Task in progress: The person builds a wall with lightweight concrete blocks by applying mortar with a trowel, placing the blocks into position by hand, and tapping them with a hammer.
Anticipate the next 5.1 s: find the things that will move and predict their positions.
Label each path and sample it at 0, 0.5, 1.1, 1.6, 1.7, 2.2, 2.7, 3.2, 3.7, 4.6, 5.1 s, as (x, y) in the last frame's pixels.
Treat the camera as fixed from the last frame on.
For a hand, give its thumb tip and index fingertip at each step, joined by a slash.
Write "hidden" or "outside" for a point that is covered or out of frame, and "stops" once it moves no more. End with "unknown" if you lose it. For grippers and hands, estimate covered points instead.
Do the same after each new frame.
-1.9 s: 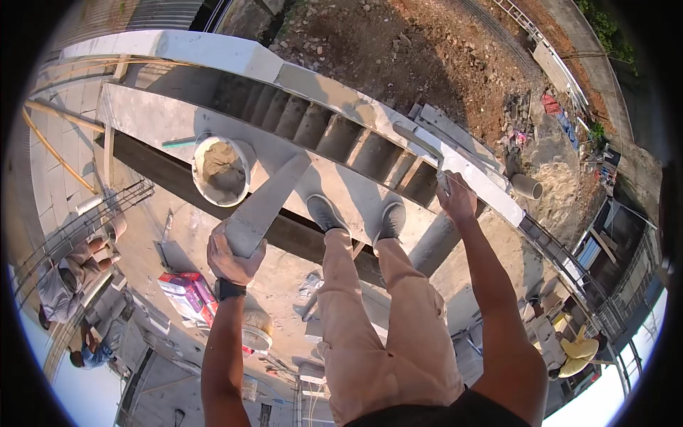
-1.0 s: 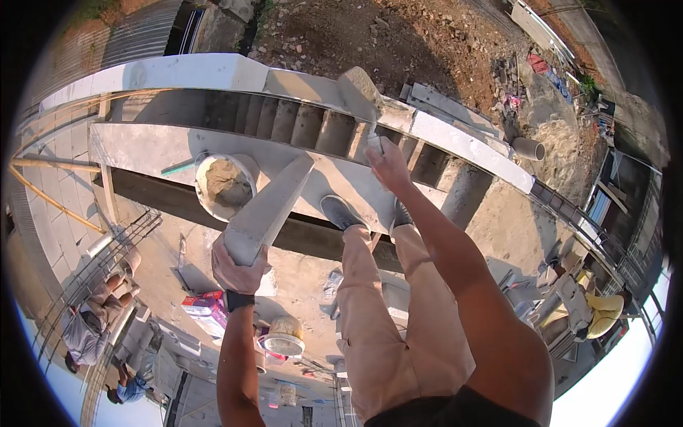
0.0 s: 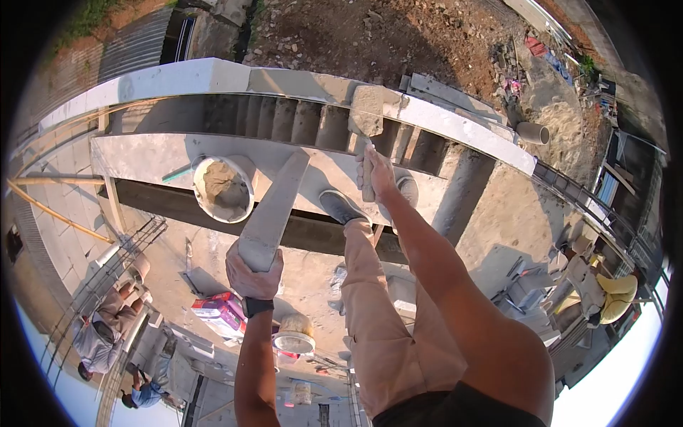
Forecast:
mortar trowel: (367, 126) (351, 119) (394, 127) (412, 152) (431, 145) (425, 114) (448, 124) (421, 152) (425, 162) (299, 135) (339, 115)
lightweight concrete block: (272, 211) (271, 210) (274, 209) (275, 208) (274, 208) (273, 210) (270, 212) (272, 209) (271, 210) (259, 221) (266, 215)
right hand: (372, 145)/(360, 159) (343, 145)/(347, 157) (395, 150)/(385, 165) (408, 191)/(408, 191) (424, 186)/(431, 172) (432, 143)/(440, 129) (449, 158)/(444, 163) (428, 168)/(422, 182) (425, 188)/(415, 197) (318, 159)/(329, 152) (367, 145)/(376, 137)

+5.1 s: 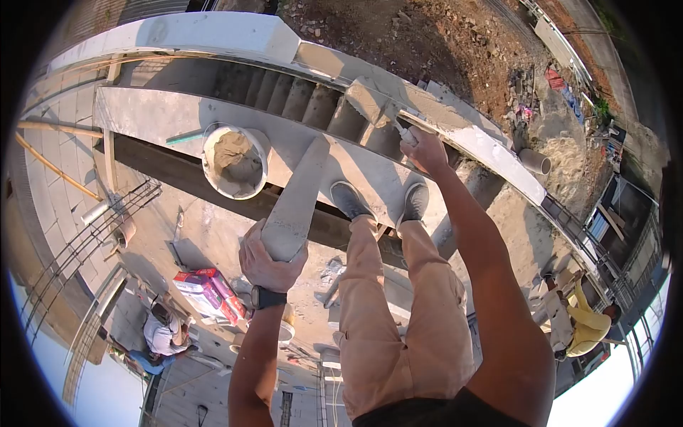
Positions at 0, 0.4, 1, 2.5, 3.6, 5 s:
mortar trowel: (379, 111) (479, 163) (452, 145) (451, 161) (500, 164) (235, 150)
lightweight concrete block: (296, 201) (302, 195) (302, 194) (301, 193) (303, 191) (266, 210)
left hand: (299, 242)/(267, 222) (290, 240)/(255, 225) (280, 240)/(244, 225) (292, 241)/(255, 224) (281, 237)/(244, 222) (315, 249)/(286, 223)
right hand: (402, 147)/(410, 140) (475, 184)/(483, 172) (436, 163)/(431, 171) (442, 186)/(438, 190) (499, 173)/(487, 175) (250, 159)/(252, 152)

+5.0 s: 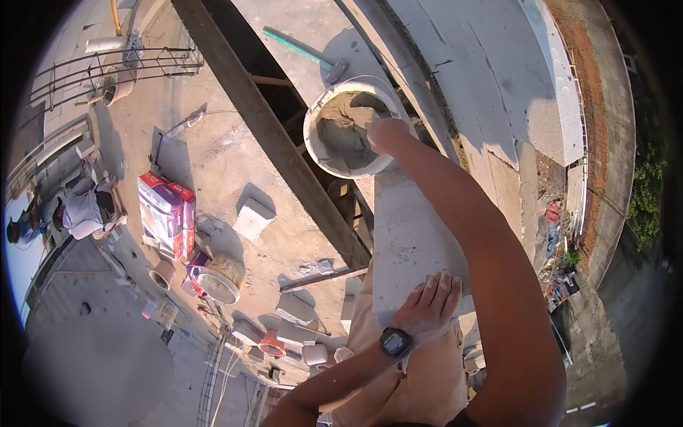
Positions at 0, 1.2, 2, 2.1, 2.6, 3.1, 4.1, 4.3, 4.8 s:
mortar trowel: (366, 121) (488, 233) (478, 264) (477, 272) (517, 274) (513, 285) (453, 184) (399, 167) (331, 150)
lightweight concrete block: (414, 240) (462, 257) (439, 232) (441, 237) (445, 239) (442, 239) (421, 251) (411, 248) (401, 253)
left hand: (455, 310)/(453, 280) (445, 298)/(447, 276) (422, 285)/(406, 251) (424, 284)/(412, 251) (422, 285)/(416, 257) (413, 281)/(413, 260) (449, 307)/(444, 276) (454, 307)/(456, 277) (461, 302)/(466, 279)
right hand: (378, 145)/(380, 138) (478, 276)/(486, 258) (467, 272)/(468, 273) (466, 279)/(467, 280) (500, 286)/(502, 285) (504, 297)/(494, 294) (465, 224)/(468, 206) (406, 194)/(414, 185) (322, 158)/(324, 161)

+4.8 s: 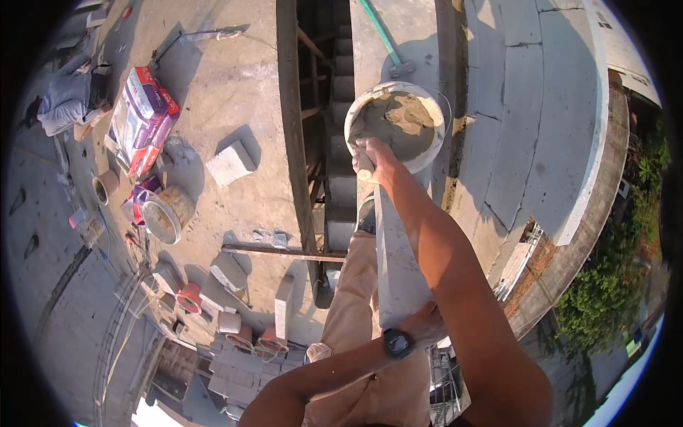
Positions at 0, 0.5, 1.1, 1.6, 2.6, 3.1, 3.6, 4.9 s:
mortar trowel: (370, 137) (421, 160) (553, 290) (544, 243) (584, 280) (572, 239) (595, 274) (577, 254)
lightweight concrete block: (401, 262) (421, 257) (448, 266) (457, 277) (446, 267) (442, 263) (437, 264) (452, 266)
left hand: (442, 321)/(454, 303) (439, 321)/(452, 295) (431, 317)/(447, 291) (430, 311)/(449, 289) (426, 304)/(446, 285) (423, 309)/(448, 286) (423, 311)/(449, 284) (425, 306)/(443, 284)
right hand: (357, 139)/(357, 144) (418, 184)/(413, 183) (535, 327)/(534, 318) (544, 240)/(540, 238) (591, 280)/(585, 285) (572, 230)/(572, 239) (606, 265)/(599, 275) (557, 284)/(557, 284)

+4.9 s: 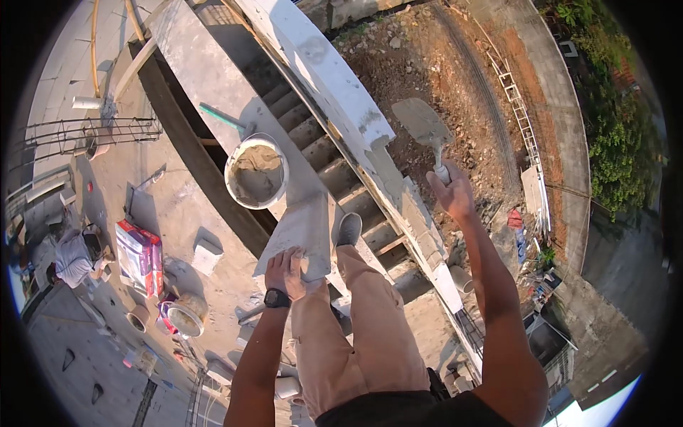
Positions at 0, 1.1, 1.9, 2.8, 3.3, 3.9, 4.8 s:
mortar trowel: (428, 132) (426, 127) (394, 134) (375, 125) (354, 224) (340, 162) (334, 160)
lightweight concrete block: (301, 233) (300, 234) (288, 238) (291, 239) (304, 235) (316, 247) (314, 248)
left hand: (307, 272)/(300, 249) (312, 274)/(301, 248) (321, 279)/(308, 247) (318, 275)/(308, 249) (318, 277)/(302, 251) (309, 274)/(298, 248) (309, 275)/(293, 250)
right hand: (431, 175)/(439, 175) (430, 163)/(440, 165) (384, 126)/(394, 120) (403, 139)/(417, 133) (361, 256)/(366, 258) (332, 193)/(333, 195) (323, 188)/(318, 191)

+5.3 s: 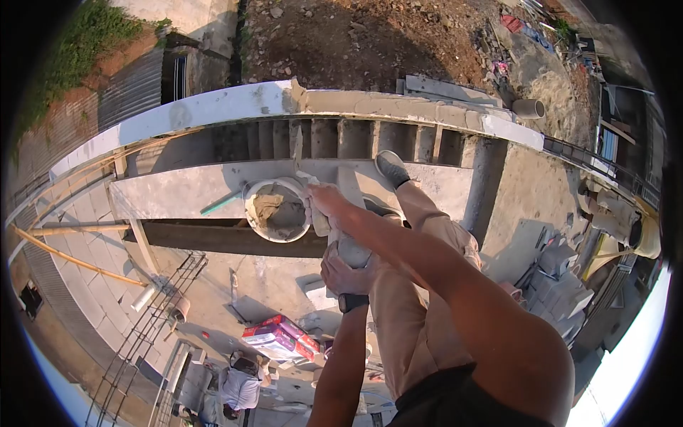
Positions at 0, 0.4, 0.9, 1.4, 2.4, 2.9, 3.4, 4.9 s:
mortar trowel: (299, 163) (293, 153) (292, 217) (296, 208) stops
lightweight concrete block: (350, 224) (342, 232) (331, 247) (334, 237) (384, 235) (460, 281) (469, 111) (374, 97)
left hand: (374, 250)/(336, 244) (376, 249)/(339, 242) (381, 249)/(345, 243) (380, 247)/(344, 236) (396, 290)/(377, 270) (456, 359)/(443, 320) (422, 162)/(378, 151) (356, 106)/(341, 119)
right hand: (302, 191)/(301, 195) (287, 176)/(289, 178) (302, 228)/(305, 220) (317, 180)/(320, 169) (427, 219)/(405, 184) (483, 262)/(465, 228) (534, 167)/(543, 114) (426, 123)/(422, 85)

